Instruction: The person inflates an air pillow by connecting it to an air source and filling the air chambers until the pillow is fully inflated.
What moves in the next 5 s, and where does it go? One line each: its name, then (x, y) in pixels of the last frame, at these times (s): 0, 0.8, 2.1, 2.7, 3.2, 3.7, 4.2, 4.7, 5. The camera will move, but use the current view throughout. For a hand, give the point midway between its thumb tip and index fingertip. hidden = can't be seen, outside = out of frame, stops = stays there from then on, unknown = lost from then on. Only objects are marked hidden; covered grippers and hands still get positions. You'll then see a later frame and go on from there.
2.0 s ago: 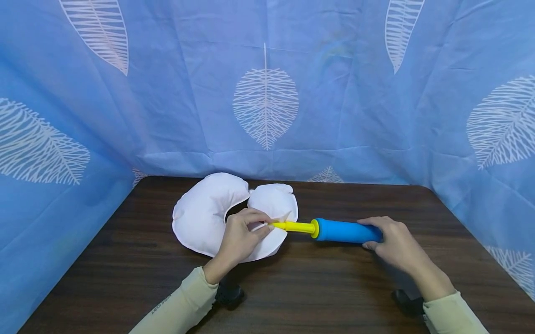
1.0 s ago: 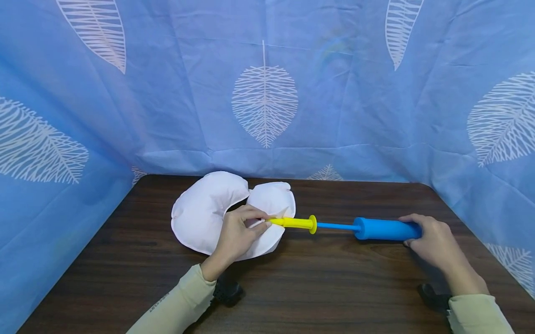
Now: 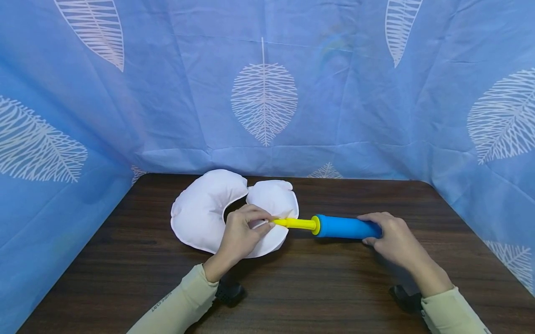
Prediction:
blue and yellow hand pump: (335, 227) (373, 227) (339, 228) (352, 227) (373, 228) (372, 229) (345, 229) (340, 229) (341, 229)
right hand: (367, 229) (411, 227) (369, 229) (386, 229) (411, 229) (409, 229) (379, 230) (371, 230) (372, 229)

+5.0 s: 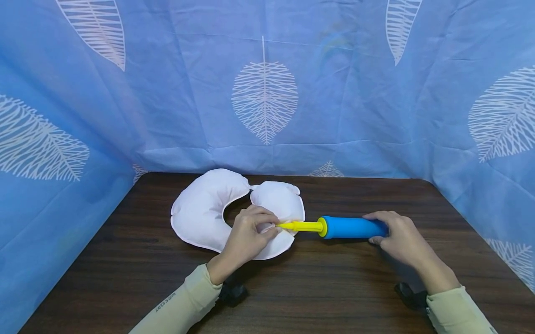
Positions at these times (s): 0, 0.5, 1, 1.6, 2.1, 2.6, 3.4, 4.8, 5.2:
blue and yellow hand pump: (341, 227) (343, 228) (374, 228) (347, 227) (340, 227) (361, 227) (363, 228) (355, 229) (367, 230)
right hand: (372, 227) (376, 228) (410, 227) (383, 226) (371, 227) (396, 227) (400, 228) (394, 228) (408, 230)

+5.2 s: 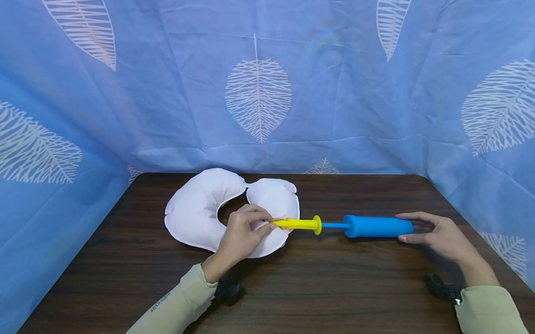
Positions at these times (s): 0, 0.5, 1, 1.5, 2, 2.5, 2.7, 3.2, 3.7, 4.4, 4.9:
blue and yellow hand pump: (362, 226) (341, 225) (336, 226) (353, 226) (369, 226) (350, 226) (341, 226) (336, 226) (352, 228) (353, 227) (337, 227)
right hand: (403, 225) (379, 225) (373, 225) (392, 225) (410, 225) (390, 225) (379, 225) (371, 226) (392, 227) (393, 226) (371, 227)

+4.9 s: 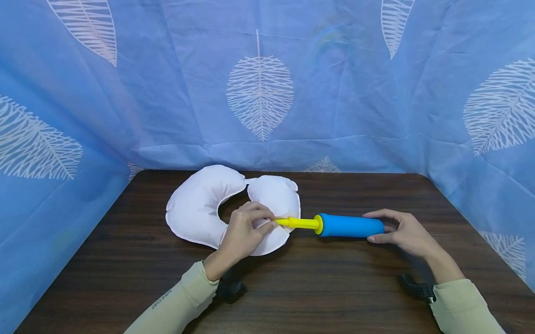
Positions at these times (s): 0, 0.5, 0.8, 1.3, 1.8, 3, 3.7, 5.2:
blue and yellow hand pump: (338, 225) (338, 225) (345, 225) (354, 225) (336, 224) (364, 224) (337, 224) (337, 225)
right hand: (371, 226) (370, 226) (381, 225) (390, 225) (370, 223) (398, 223) (372, 224) (370, 224)

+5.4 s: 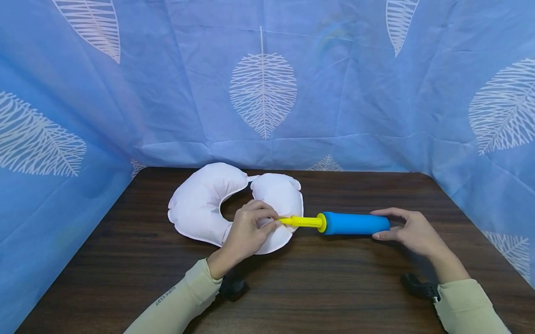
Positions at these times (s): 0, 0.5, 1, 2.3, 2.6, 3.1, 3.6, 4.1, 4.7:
blue and yellow hand pump: (342, 224) (374, 225) (346, 222) (359, 223) (339, 221) (340, 223) (371, 224) (349, 222) (354, 221)
right hand: (378, 223) (413, 223) (384, 222) (398, 222) (377, 222) (378, 222) (412, 222) (388, 221) (392, 222)

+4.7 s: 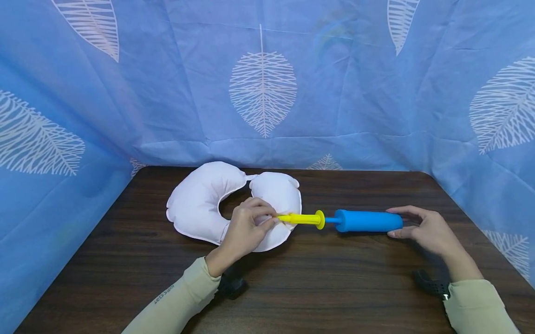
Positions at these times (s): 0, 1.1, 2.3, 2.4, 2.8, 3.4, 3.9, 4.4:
blue and yellow hand pump: (354, 221) (353, 222) (372, 223) (372, 221) (336, 218) (378, 224) (333, 218) (333, 219)
right hand: (392, 221) (393, 222) (411, 222) (411, 222) (373, 220) (418, 222) (371, 221) (348, 219)

